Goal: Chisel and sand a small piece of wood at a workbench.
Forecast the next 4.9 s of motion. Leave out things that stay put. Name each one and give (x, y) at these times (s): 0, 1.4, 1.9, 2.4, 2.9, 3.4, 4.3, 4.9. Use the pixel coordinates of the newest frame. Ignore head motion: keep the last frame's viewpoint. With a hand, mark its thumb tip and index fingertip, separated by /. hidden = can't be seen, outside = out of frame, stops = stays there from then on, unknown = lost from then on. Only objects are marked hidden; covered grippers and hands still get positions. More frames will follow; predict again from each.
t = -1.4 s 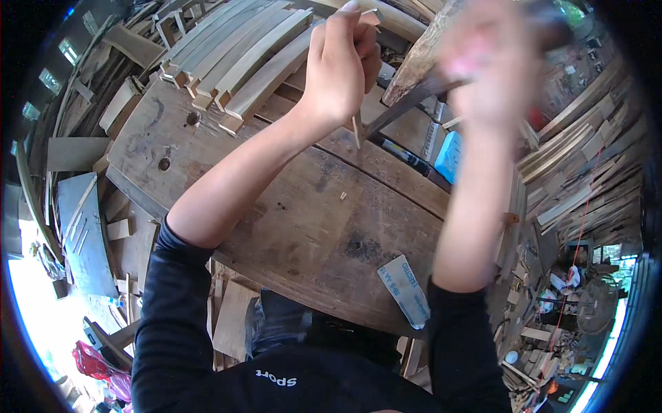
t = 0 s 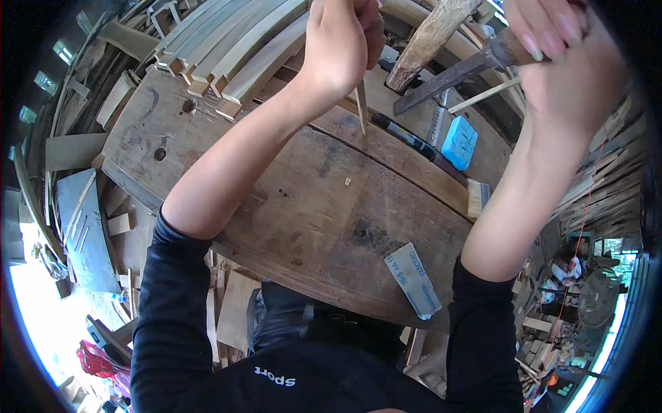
wooden-handled chisel: (494, 55) (418, 65) (417, 73) (421, 69) (404, 76) (416, 66) (425, 70) (430, 73)
left hand: outside/(354, 29) outside/(345, 29) outside/(347, 26) outside/(370, 24) outside/(344, 29) outside/(353, 25) outside/(349, 24) outside/(361, 22)

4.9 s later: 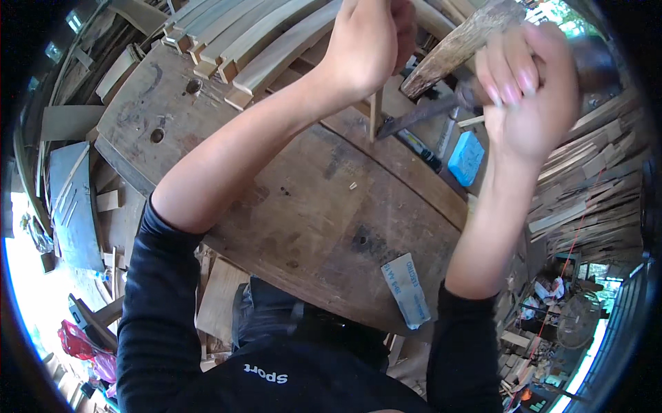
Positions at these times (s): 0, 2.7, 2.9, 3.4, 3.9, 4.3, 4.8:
wooden-handled chisel: (465, 96) (466, 100) (456, 104) (472, 99) (483, 105) (484, 100) (487, 90)
thin wooden stick: (375, 107) (383, 106) (378, 99) (380, 94) (388, 95) (395, 103) (410, 107)
left hand: outside/(400, 30) outside/(392, 29) outside/(374, 31) outside/(393, 7) outside/(376, 28) outside/(382, 38) (438, 11)/(399, 48)
right hand: (541, 46)/(546, 86) (525, 15)/(524, 47) (490, 9)/(512, 50) outside/(494, 26) (533, 27)/(532, 66) (540, 39)/(536, 61) (558, 55)/(546, 64)

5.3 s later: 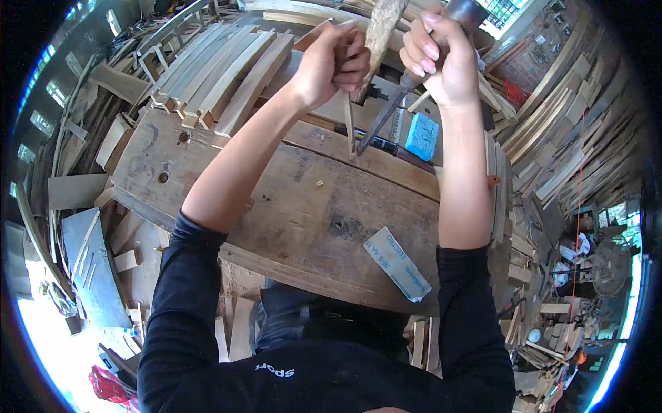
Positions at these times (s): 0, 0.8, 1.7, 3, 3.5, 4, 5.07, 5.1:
wooden-handled chisel: (409, 82) (391, 97) (399, 88) (405, 72) (403, 83) (396, 77) (416, 90) (411, 83)
thin wooden stick: (348, 109) (375, 98) (409, 144) (415, 119) (421, 123) (422, 122) (427, 126) (428, 126)
left hand: (353, 21)/(347, 53) (353, 27)/(394, 44) (388, 4)/(399, 12) outside outside/(402, 19) outside/(385, 2) (412, 3)/(406, 26) outside/(400, 22)
right hand: (433, 14)/(435, 34) (376, 60)/(372, 54) (438, 63)/(432, 58) (429, 57)/(436, 92) (436, 64)/(441, 97) (434, 63)/(443, 97) (441, 68)/(448, 99) (441, 70)/(448, 101)

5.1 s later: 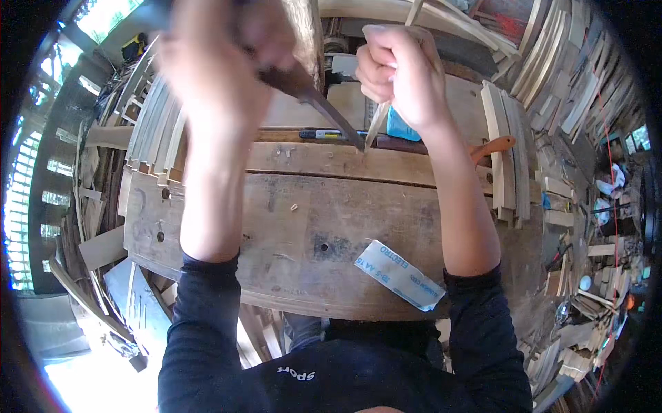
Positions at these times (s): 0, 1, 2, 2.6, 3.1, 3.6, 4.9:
wooden-handled chisel: (300, 85) (298, 84) (291, 79) (328, 96) (320, 94) (278, 100) (325, 101)
thin wooden stick: (380, 116) (384, 111) hidden (391, 113) (391, 106) (379, 120) (390, 120)
left hand: outside/(234, 13) outside outside/(209, 2) outside/(268, 16) outside/(252, 16) (131, 4)/(166, 15) outside/(277, 17)

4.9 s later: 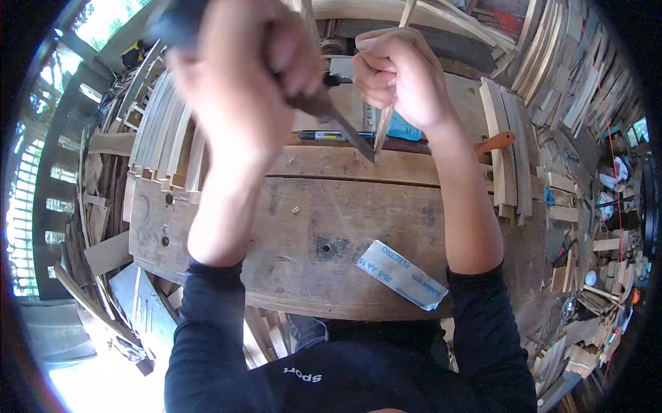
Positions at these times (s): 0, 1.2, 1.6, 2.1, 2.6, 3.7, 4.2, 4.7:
wooden-handled chisel: (321, 105) (329, 105) (291, 162) (316, 189) (308, 148) stops
thin wooden stick: (385, 122) (388, 115) (424, 91) (410, 74) (405, 80) (430, 128) (438, 127) (426, 108)
left hand: outside/(268, 29) outside/(293, 30) (199, 171)/(224, 160) (241, 196)/(283, 195) (321, 147)/(306, 127) (397, 226)/(377, 226) (387, 200)/(374, 212) (366, 167)/(355, 171)
right hand: (364, 42)/(399, 70) (383, 37)/(415, 65) (412, 20)/(420, 51) outside/(460, 26) outside/(470, 27) (442, 6)/(458, 39) (479, 1)/(492, 36) outside/(495, 27)

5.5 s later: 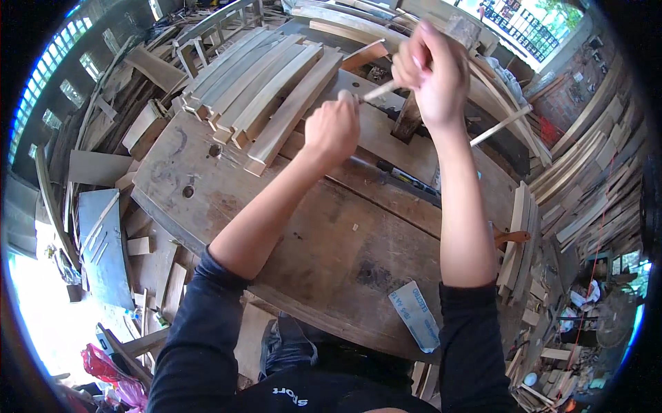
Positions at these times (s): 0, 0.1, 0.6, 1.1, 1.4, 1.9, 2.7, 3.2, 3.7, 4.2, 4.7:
thin wooden stick: (388, 88) (369, 72) (447, 105) (490, 152) (495, 151) (476, 167) (445, 168) (437, 162) (430, 158) (479, 136) (428, 160)
left hand: (357, 101)/(345, 110) (340, 91)/(330, 102) (376, 102)/(368, 104) (403, 135)/(398, 137) (403, 136)/(397, 139) (399, 128)/(394, 127) (403, 148)/(406, 135) (403, 155)/(405, 141) (403, 172)/(422, 152) (400, 157)/(407, 131) (395, 152)/(400, 128)
right hand: (428, 29)/(428, 71) (400, 8)/(390, 39) (538, 80)/(517, 120) (578, 143)/(560, 180) (577, 137)/(565, 172) (532, 168)/(523, 165) (446, 201)/(454, 188) (419, 184)/(426, 187) (417, 162)/(420, 170) (475, 139)/(463, 128) (412, 176)/(426, 172)

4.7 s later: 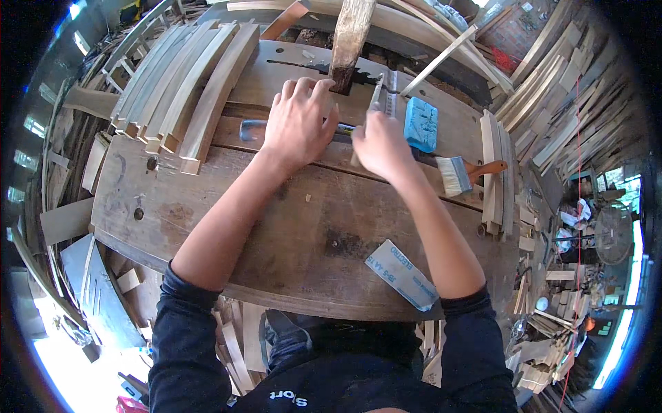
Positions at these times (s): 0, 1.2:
left hand: (332, 107)/(331, 81) (366, 150)/(389, 114)
right hand: (359, 129)/(374, 120) (385, 123)/(373, 132)

